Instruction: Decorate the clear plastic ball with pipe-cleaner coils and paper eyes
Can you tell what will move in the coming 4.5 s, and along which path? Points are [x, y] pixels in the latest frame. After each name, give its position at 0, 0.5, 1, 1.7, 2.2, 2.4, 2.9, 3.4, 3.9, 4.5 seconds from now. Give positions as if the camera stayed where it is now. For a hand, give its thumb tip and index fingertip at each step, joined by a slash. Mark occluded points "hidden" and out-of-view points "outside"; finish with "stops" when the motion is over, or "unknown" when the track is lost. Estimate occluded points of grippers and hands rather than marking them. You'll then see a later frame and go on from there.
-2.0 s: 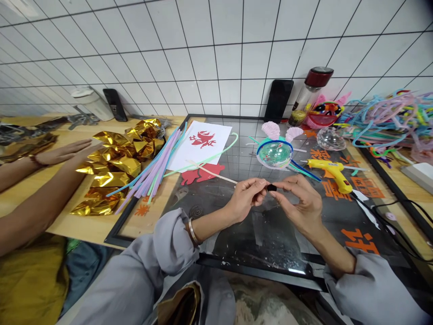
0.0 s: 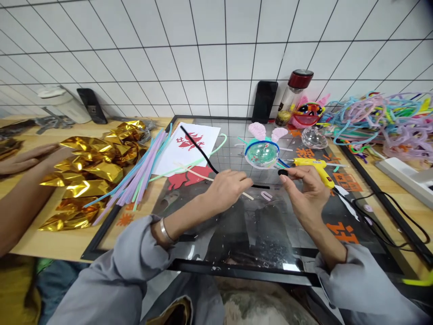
small black pipe-cleaner coil: [283, 172] [270, 181] [265, 186] [262, 187] [262, 189] stops
long black pipe cleaner: [218, 173] [236, 178] stops
left hand: [246, 187]/[246, 188] [256, 177]/[257, 179] [267, 185]/[263, 190] [263, 188]/[260, 191] [264, 188]/[260, 193] [264, 188]/[260, 192] [264, 189]/[260, 193] [265, 189]/[259, 193] stops
right hand: [283, 176]/[284, 172] [270, 186]/[269, 180] [265, 191]/[262, 182] [264, 192]/[261, 184] [266, 194]/[260, 189] [265, 193]/[259, 188] [265, 194]/[259, 187] [265, 193]/[261, 187] [264, 195]/[263, 191] [265, 195]/[263, 192]

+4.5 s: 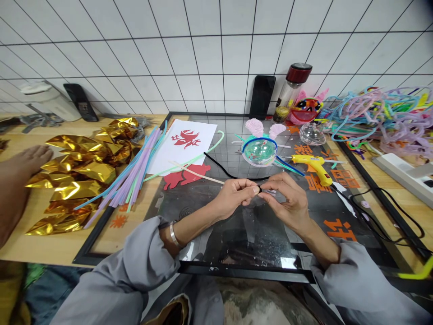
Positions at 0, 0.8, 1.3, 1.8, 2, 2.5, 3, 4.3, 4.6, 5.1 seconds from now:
right hand: [262, 193]/[261, 190] [263, 193]/[261, 192] [261, 192]/[261, 189] [259, 194]/[255, 182] [260, 193]/[254, 185] [261, 190]/[259, 182] [259, 193]/[254, 187] [262, 193]/[258, 182] [262, 193]/[256, 186] [262, 193]/[256, 190]

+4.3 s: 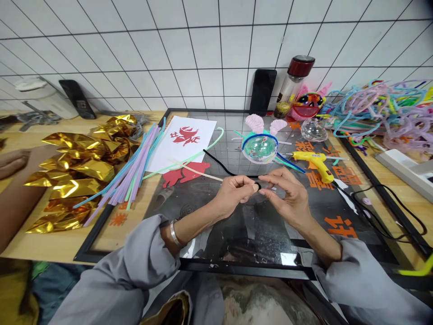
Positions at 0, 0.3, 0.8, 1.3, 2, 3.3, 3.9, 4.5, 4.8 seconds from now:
left hand: [262, 186]/[253, 192] [262, 187]/[253, 192] [262, 189]/[253, 193] [260, 185]/[253, 190] [262, 186]/[257, 191] [261, 185]/[255, 191] [261, 186]/[255, 192] [250, 176]/[254, 188] [258, 183]/[254, 189]

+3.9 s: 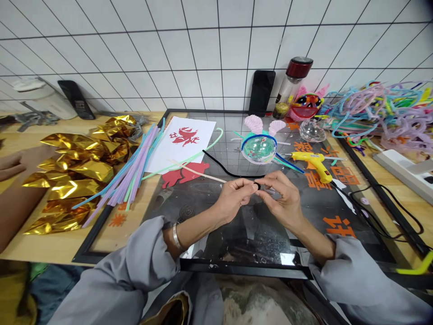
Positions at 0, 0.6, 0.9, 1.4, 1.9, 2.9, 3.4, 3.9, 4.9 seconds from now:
long black pipe cleaner: [232, 175] [232, 175] [232, 175] [234, 175] [235, 173] [302, 172] [301, 165] [308, 197] [294, 188]
left hand: [260, 186]/[255, 192] [250, 176]/[254, 188] [257, 183]/[253, 189] [255, 191]/[252, 197] [246, 185]/[247, 191] [255, 188]/[257, 185] [261, 192]/[255, 197] [258, 187]/[258, 191] [245, 176]/[246, 173]
right hand: [258, 190]/[254, 182] [259, 190]/[257, 181] [258, 189]/[256, 181] [277, 172]/[273, 175] [272, 177]/[270, 180] [266, 187]/[267, 188] [270, 194]/[266, 193] [268, 189]/[261, 185] [254, 181]/[252, 187]

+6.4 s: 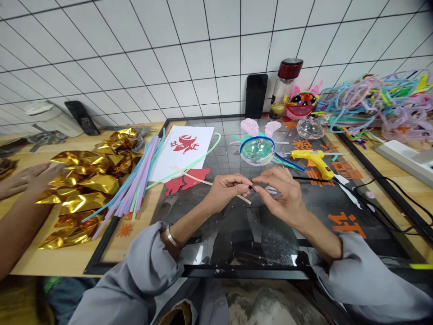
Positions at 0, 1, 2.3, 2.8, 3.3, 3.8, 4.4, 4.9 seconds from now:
long black pipe cleaner: [296, 178] [299, 186] [300, 208] [303, 205] [303, 202] [302, 202] [299, 203] [295, 200]
right hand: [257, 187]/[253, 183] [262, 180]/[258, 178] [257, 188]/[256, 195] [262, 186]/[260, 191] [260, 188]/[259, 194] [259, 190]/[256, 195] [258, 191]/[255, 197] [256, 192]/[252, 192]

